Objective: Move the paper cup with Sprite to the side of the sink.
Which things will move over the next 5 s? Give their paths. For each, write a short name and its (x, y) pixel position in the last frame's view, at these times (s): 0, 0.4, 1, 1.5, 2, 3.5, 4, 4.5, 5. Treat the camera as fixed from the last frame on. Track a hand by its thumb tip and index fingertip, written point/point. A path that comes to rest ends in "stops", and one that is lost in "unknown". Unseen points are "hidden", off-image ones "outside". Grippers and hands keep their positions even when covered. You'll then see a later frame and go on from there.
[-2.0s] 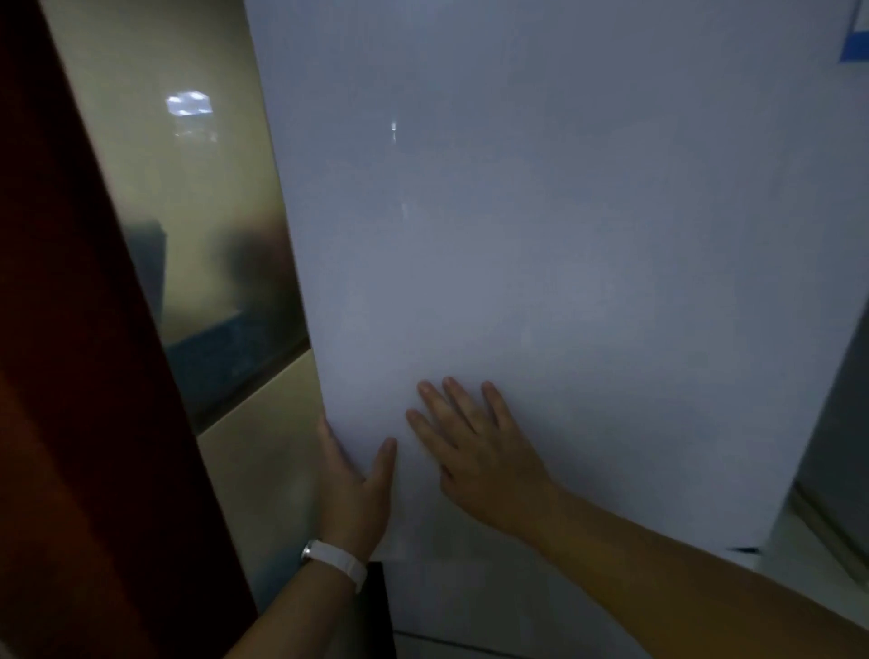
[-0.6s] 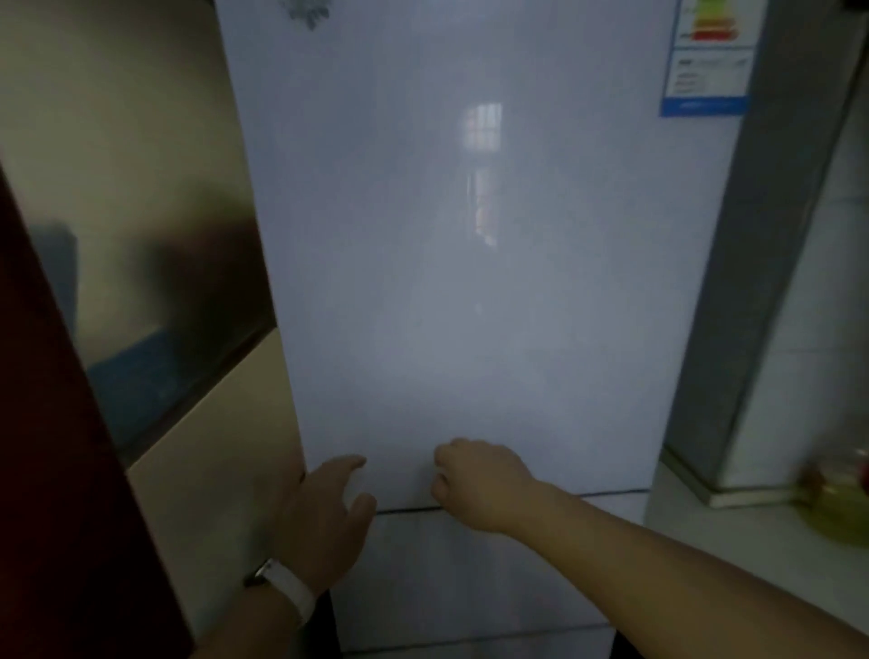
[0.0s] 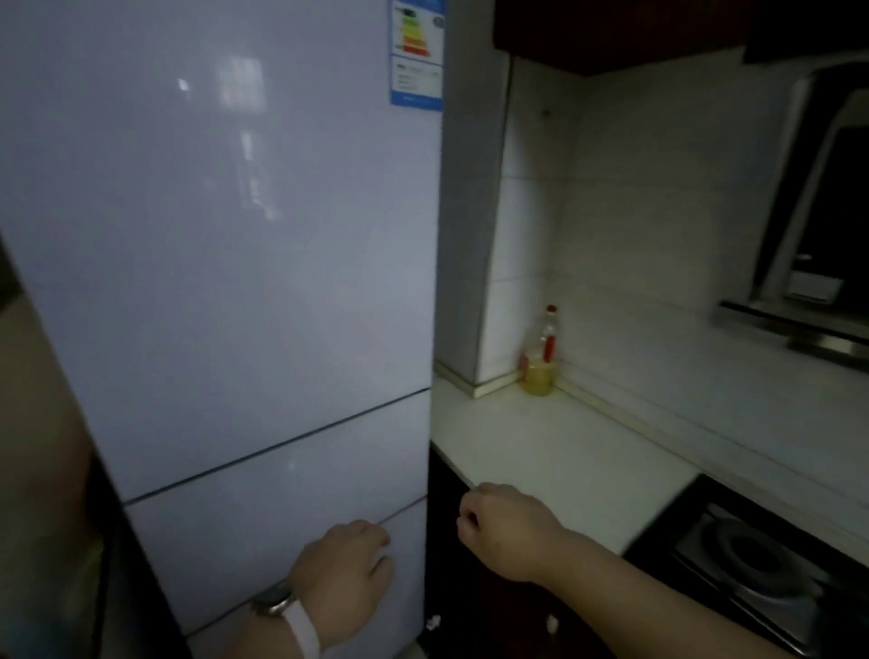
left hand: (390, 551)/(393, 529) (606, 629)/(602, 595) outside unknown
right hand: (457, 512)/(468, 520) (712, 648)/(706, 620) unknown

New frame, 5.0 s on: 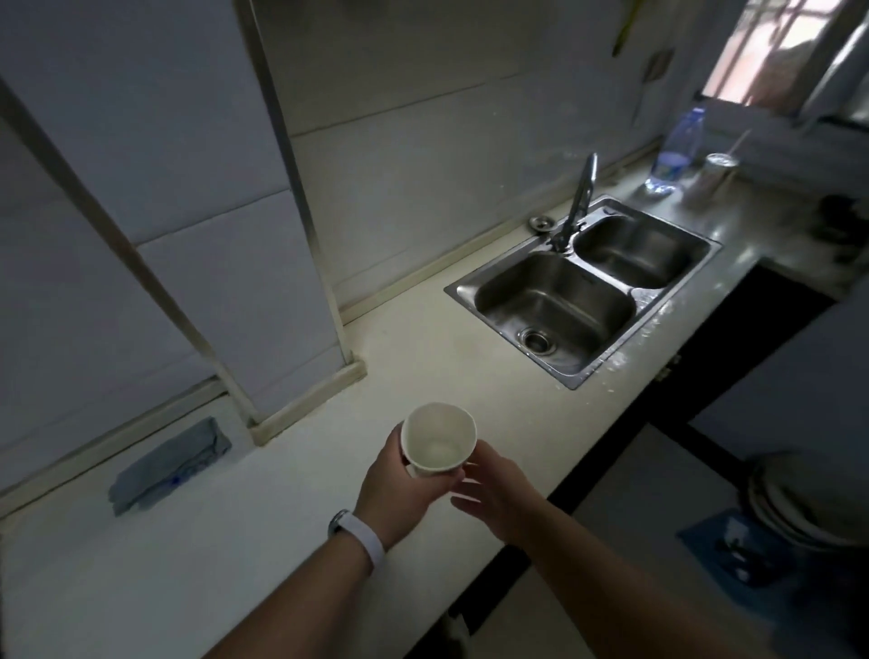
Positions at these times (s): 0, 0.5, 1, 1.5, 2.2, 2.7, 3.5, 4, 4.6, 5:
white paper cup with red logo: (439, 442) (592, 453) (773, 417) outside (847, 267) (807, 182) (723, 167) (706, 180) (700, 187) (700, 187)
left hand: (463, 474)/(432, 424) (620, 510)/(592, 439) (831, 467)/(785, 399) outside outside/(860, 256) (831, 193)/(809, 179) (747, 170)/(720, 161) (730, 179)/(704, 173) (717, 192)/(693, 189) (697, 186)/(678, 184)
right hand: (459, 445)/(447, 460) (611, 466)/(590, 468) (791, 441)/(758, 440) outside (862, 287)/(835, 291) (820, 199)/(808, 201) (734, 177)/(729, 178) (714, 186)/(708, 187) (713, 193)/(710, 194) (723, 182)/(717, 191)

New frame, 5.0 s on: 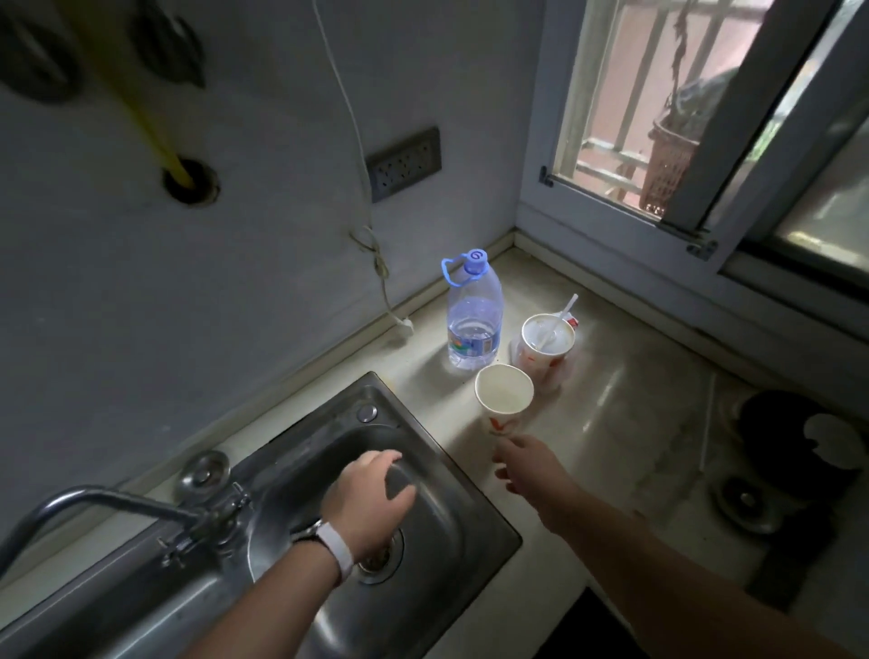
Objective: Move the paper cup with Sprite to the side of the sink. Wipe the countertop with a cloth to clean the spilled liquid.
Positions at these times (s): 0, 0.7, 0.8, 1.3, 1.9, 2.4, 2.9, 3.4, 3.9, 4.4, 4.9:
left hand: (415, 483)/(402, 451) outside outside outside unknown
right hand: (496, 446)/(490, 459) outside outside outside outside unknown

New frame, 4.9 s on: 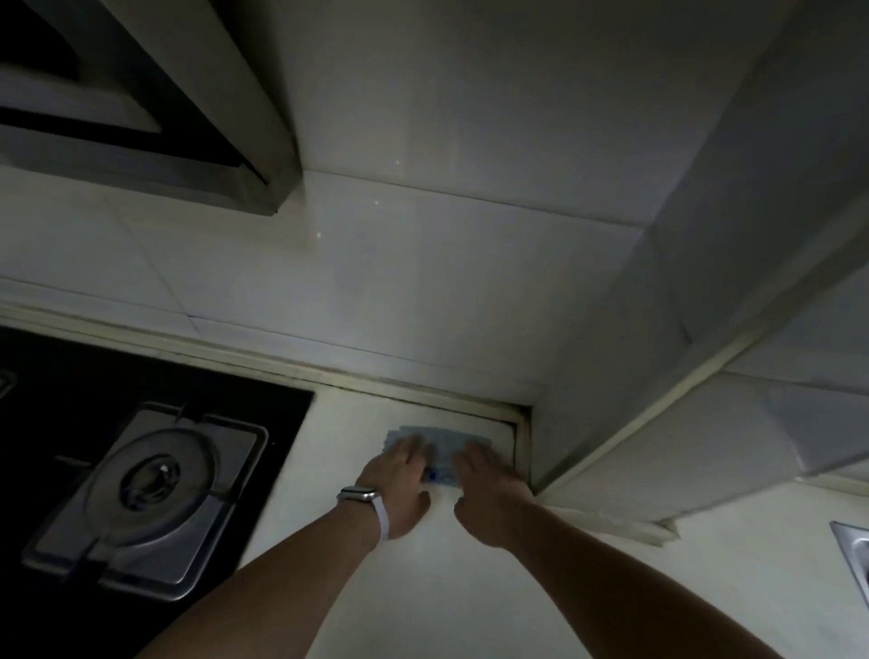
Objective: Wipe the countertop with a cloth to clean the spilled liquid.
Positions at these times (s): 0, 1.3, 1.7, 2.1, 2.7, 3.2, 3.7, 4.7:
folded blue-grey cloth: (437, 455) (428, 639) outside outside outside outside outside (815, 653)
left hand: (427, 490)/(427, 438) outside/(422, 605) outside outside outside outside outside outside/(851, 633)
right hand: (461, 498)/(455, 451) outside/(439, 615) outside outside outside outside outside outside

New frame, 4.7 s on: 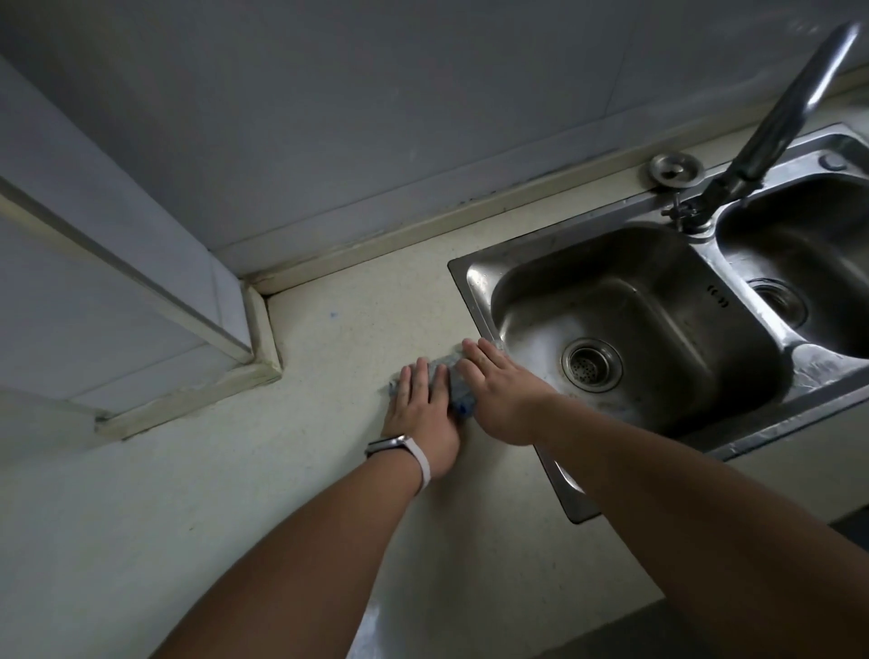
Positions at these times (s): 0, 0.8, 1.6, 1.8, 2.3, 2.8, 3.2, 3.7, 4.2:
folded blue-grey cloth: (445, 386) (376, 388) (139, 469) (108, 485) (105, 613) outside (273, 631) (263, 566) (249, 454)
left hand: (450, 405)/(438, 356) (371, 407)/(363, 363) (127, 493)/(130, 446) (94, 513)/(102, 464) (93, 651)/(102, 588) outside outside/(264, 626) (256, 595)/(256, 530) (246, 473)/(240, 428)
right hand: (475, 400)/(461, 350) (400, 400)/(382, 354) (149, 485)/(146, 439) (123, 504)/(116, 460) (120, 645)/(113, 591) outside outside/(307, 621) (281, 586)/(271, 527) (261, 471)/(257, 428)

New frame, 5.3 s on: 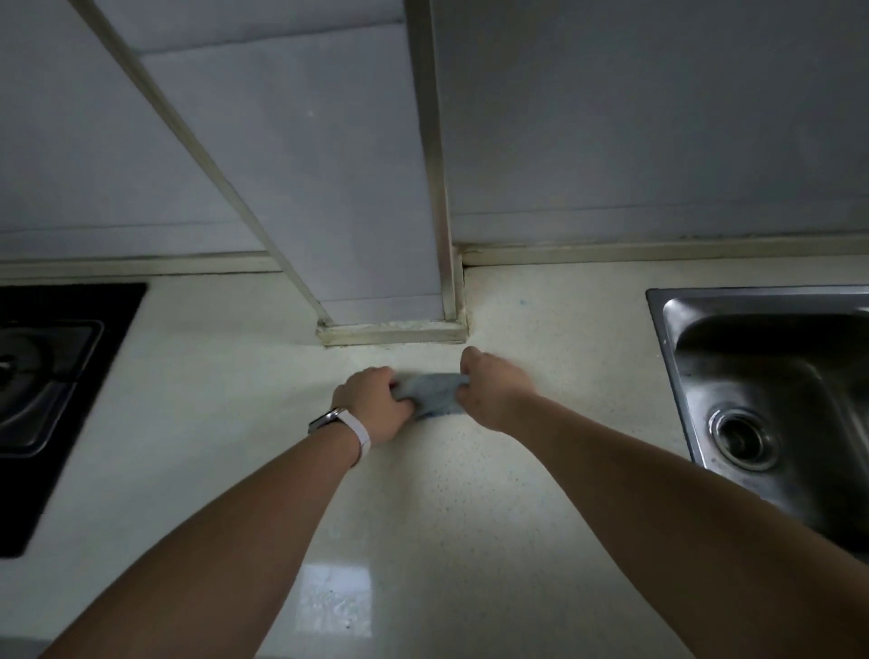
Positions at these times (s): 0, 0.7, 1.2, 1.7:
folded blue-grey cloth: (433, 394) (240, 371) (227, 322) (262, 310)
left hand: (410, 399)/(399, 394) (202, 365)/(205, 361) (195, 305)/(193, 304) (225, 295)/(229, 287)
right hand: (464, 384)/(465, 371) (277, 351)/(277, 352) (261, 303)/(274, 292) (288, 297)/(300, 288)

